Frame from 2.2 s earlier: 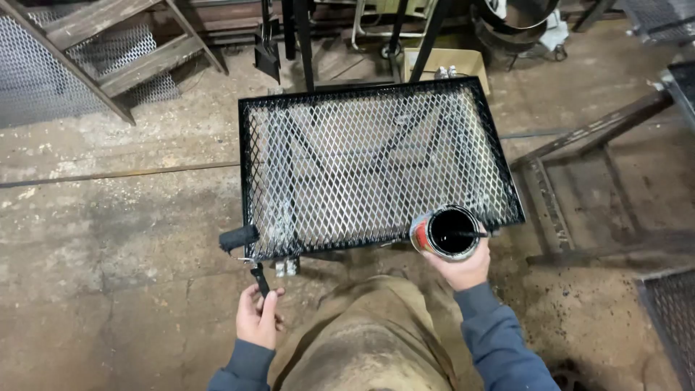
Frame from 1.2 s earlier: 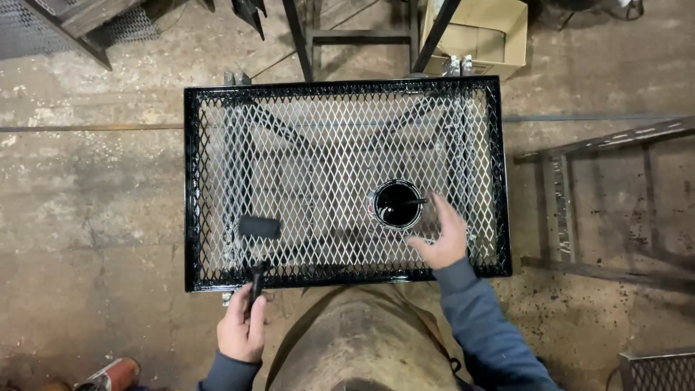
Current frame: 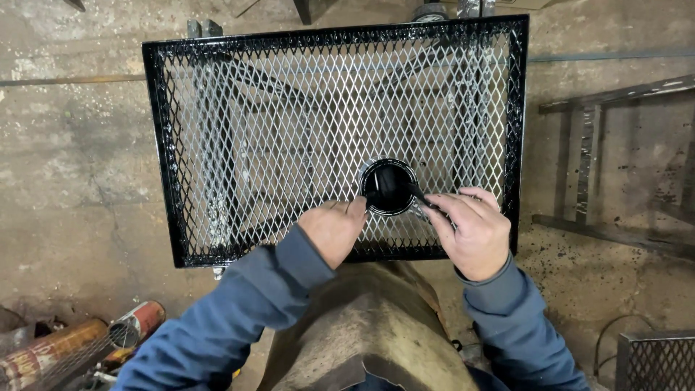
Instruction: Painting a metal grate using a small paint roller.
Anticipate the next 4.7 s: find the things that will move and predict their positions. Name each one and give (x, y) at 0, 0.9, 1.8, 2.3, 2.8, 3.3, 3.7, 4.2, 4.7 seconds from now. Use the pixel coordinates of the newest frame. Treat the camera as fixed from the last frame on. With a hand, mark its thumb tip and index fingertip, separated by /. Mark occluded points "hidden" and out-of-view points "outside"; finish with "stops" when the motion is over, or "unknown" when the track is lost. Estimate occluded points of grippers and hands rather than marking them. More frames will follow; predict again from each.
thin black paintbrush: (418, 195) (415, 200) (413, 201) (411, 201) (407, 205) (404, 206) (412, 205) (414, 203) (408, 206)
left hand: (358, 217)/(356, 200) (360, 208)/(362, 195) (362, 207)/(364, 193) (359, 208)/(363, 193) (361, 208)/(365, 192) (364, 207)/(367, 192) (364, 206)/(367, 192) (362, 210)/(367, 194) (366, 205)/(368, 195)
right hand: (426, 208)/(433, 197) (415, 205)/(420, 194) (414, 208)/(419, 197) (414, 216)/(418, 204) (411, 216)/(415, 206) (408, 215)/(411, 205) (416, 218)/(419, 208) (418, 215)/(422, 204) (413, 217)/(415, 208)

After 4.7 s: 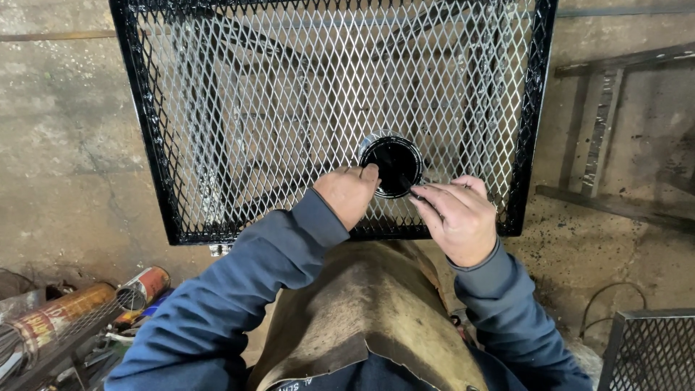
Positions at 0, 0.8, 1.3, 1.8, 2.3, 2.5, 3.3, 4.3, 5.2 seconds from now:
small black paint roller: (382, 169) (381, 169) (381, 169) (380, 171) (375, 188) (359, 201) (233, 152) (220, 185) (221, 134)
open can of black paint: (391, 165) (391, 165) (391, 165) (391, 165) (391, 165) (391, 165) (399, 163) (419, 221) (427, 241)
thin black paintbrush: (410, 187) (413, 187) (408, 190) (414, 189) (423, 180) (433, 171) (426, 165) (453, 226) (463, 256)
left hand: (366, 183)/(368, 172) (363, 185)/(366, 171) (364, 183)/(366, 170) (372, 187)/(366, 174) (359, 213)/(355, 197) (323, 239)/(322, 222) (237, 199)/(229, 187) (235, 230)/(217, 214) (244, 182)/(226, 162)
right hand: (415, 199)/(418, 189) (417, 200)/(421, 189) (410, 202)/(413, 188) (420, 202)/(425, 192) (435, 191)/(442, 180) (440, 179)/(451, 166) (379, 188)/(405, 151) (420, 246)/(426, 191) (404, 270)/(433, 219)

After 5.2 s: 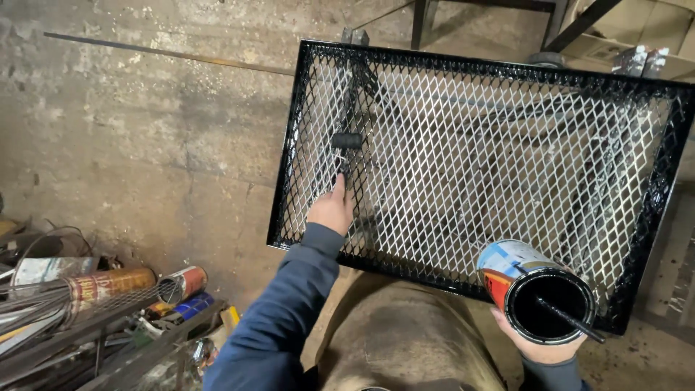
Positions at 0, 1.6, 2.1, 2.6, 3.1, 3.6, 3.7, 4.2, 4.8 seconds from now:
small black paint roller: (345, 149) (331, 59) (328, 76) (319, 184) (325, 127) (315, 199) (318, 182) (336, 178) (337, 185)
open can of black paint: (536, 293) hidden hidden hidden (535, 284) (511, 282) (510, 284) (512, 290) (510, 295)
thin black paintbrush: (570, 320) hidden hidden hidden (573, 310) (549, 306) (548, 307) (548, 313) (546, 316)
left hand: (349, 194)/(339, 173) (333, 110)/(325, 89) (327, 122)/(320, 102) (316, 231)/(309, 207) (323, 177)/(315, 152) (311, 247)/(305, 222) (312, 235)/(306, 211) (322, 225)/(321, 201) (323, 229)/(323, 209)

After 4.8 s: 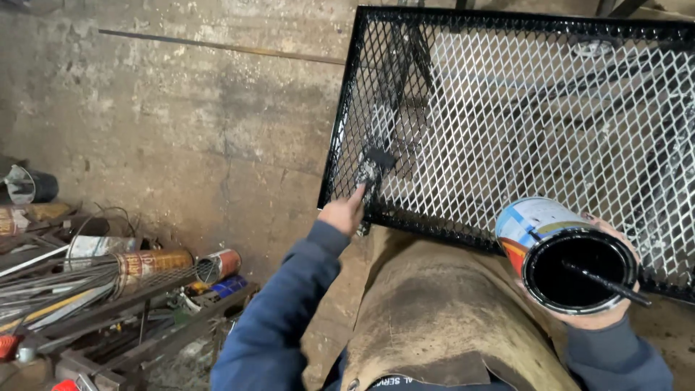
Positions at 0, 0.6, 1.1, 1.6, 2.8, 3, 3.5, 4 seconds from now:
small black paint roller: (376, 165) (382, 165) (381, 183) (372, 146) (406, 74) (412, 57) (423, 55) (420, 73)
open can of black paint: (567, 256) (566, 262) (584, 267) (597, 273) (592, 285) (583, 290) (584, 280) (589, 275)
thin black paintbrush: (606, 283) (605, 290) (622, 296) (636, 304) (628, 320) (616, 322) (617, 312) (623, 305)
left hand: (360, 209)/(361, 188) (366, 209)/(366, 186) (377, 226)/(370, 203) (363, 189)/(360, 166) (385, 118)/(387, 97) (389, 96)/(391, 77) (383, 88)/(396, 68) (411, 114)/(407, 93)
right hand: (545, 293)/(604, 228) (553, 295)/(627, 237) (532, 299)/(614, 239) (544, 304)/(630, 247) (592, 303)/(603, 267) (531, 307)/(613, 262) (529, 301)/(605, 255) (534, 295)/(616, 250)

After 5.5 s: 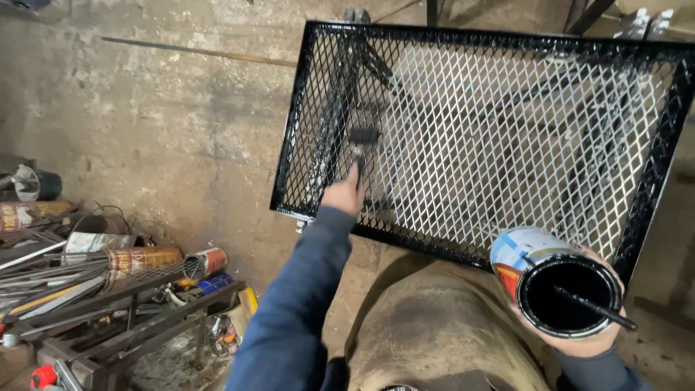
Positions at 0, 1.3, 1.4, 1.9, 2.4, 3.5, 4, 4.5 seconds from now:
small black paint roller: (362, 142) (392, 181) (382, 203) (381, 196) (392, 137) (416, 55) (416, 76) (418, 82)
open can of black paint: (557, 283) (533, 298) (536, 298) (576, 296) (602, 299) hidden hidden (618, 261)
thin black paintbrush: (595, 307) (564, 329) (568, 329) (615, 324) (645, 327) hidden hidden (658, 287)
left hand: (361, 191)/(353, 167) (377, 225)/(376, 202) (368, 246)/(366, 222) (372, 240)/(370, 214) (385, 178)/(380, 157) (409, 100)/(405, 79) (402, 117)/(401, 97) (398, 115)/(400, 98)
right hand: (570, 301)/(572, 256) (486, 321)/(557, 270) (486, 317)/(562, 271) (553, 324)/(594, 265) (556, 325)/(634, 271) unknown

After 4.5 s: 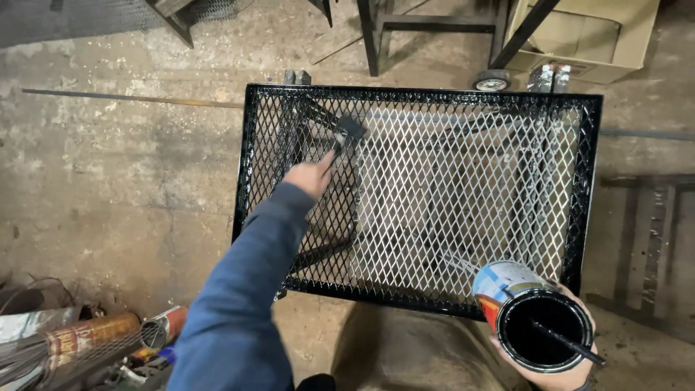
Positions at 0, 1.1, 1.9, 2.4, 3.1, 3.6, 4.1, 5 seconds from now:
small black paint roller: (346, 134) (342, 223) (332, 267) (327, 273) (336, 274) (349, 288) (353, 285) (353, 201)
open can of black paint: (534, 317) (534, 321) (541, 343) (558, 365) (533, 367) (524, 355) (541, 343) (561, 327)
thin black paintbrush: (568, 343) (569, 346) (578, 369) outside outside (558, 379) (575, 362) (597, 346)
left hand: (330, 168)/(331, 149) (340, 271)/(332, 244) (330, 313)/(324, 289) (322, 325)/(318, 296) (317, 317)/(323, 290) (347, 334)/(342, 309) (351, 336)/(345, 309) (354, 244)/(344, 217)
right hand: outside/(557, 347) (565, 331)/(549, 294) (504, 373)/(557, 313) outside/(577, 333) (494, 381)/(554, 336) (484, 366)/(520, 330) (508, 361)/(548, 319) (524, 346)/(569, 295)

